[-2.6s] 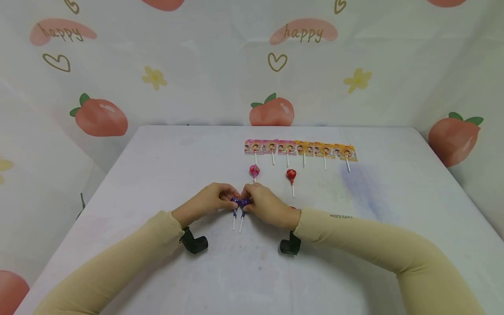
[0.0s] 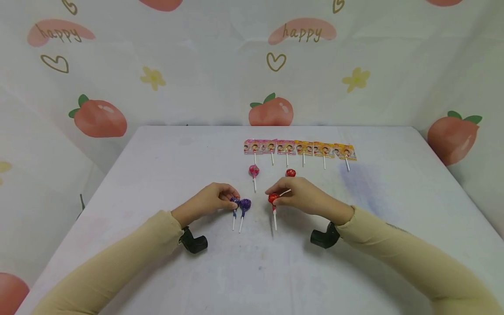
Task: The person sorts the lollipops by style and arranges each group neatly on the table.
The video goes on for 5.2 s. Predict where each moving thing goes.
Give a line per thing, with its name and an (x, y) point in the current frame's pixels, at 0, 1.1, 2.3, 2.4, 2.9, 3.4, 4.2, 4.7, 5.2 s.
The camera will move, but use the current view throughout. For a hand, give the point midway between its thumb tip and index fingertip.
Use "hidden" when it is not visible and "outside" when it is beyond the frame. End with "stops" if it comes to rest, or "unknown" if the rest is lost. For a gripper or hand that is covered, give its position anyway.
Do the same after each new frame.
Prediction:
red round lollipop: (274, 206) (255, 210) stops
red round lollipop: (291, 175) (291, 175) (291, 175) (291, 175) (291, 175) (291, 179) (278, 178) (268, 208) (266, 210)
right hand: (268, 200) (250, 205) (269, 164) (276, 158) (285, 170) (287, 175) (276, 174) (264, 203) (261, 206)

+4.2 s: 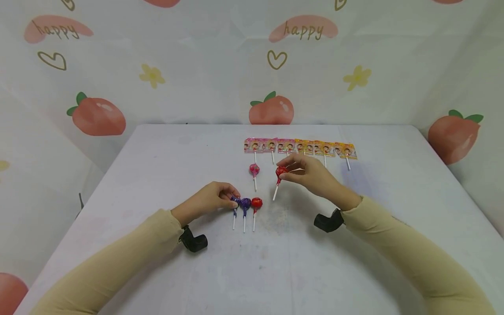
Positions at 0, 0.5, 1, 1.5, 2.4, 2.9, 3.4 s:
red round lollipop: (280, 178) (268, 208) stops
right hand: (277, 173) (265, 203) (261, 205) (261, 205) (258, 170) (255, 159) (250, 169)

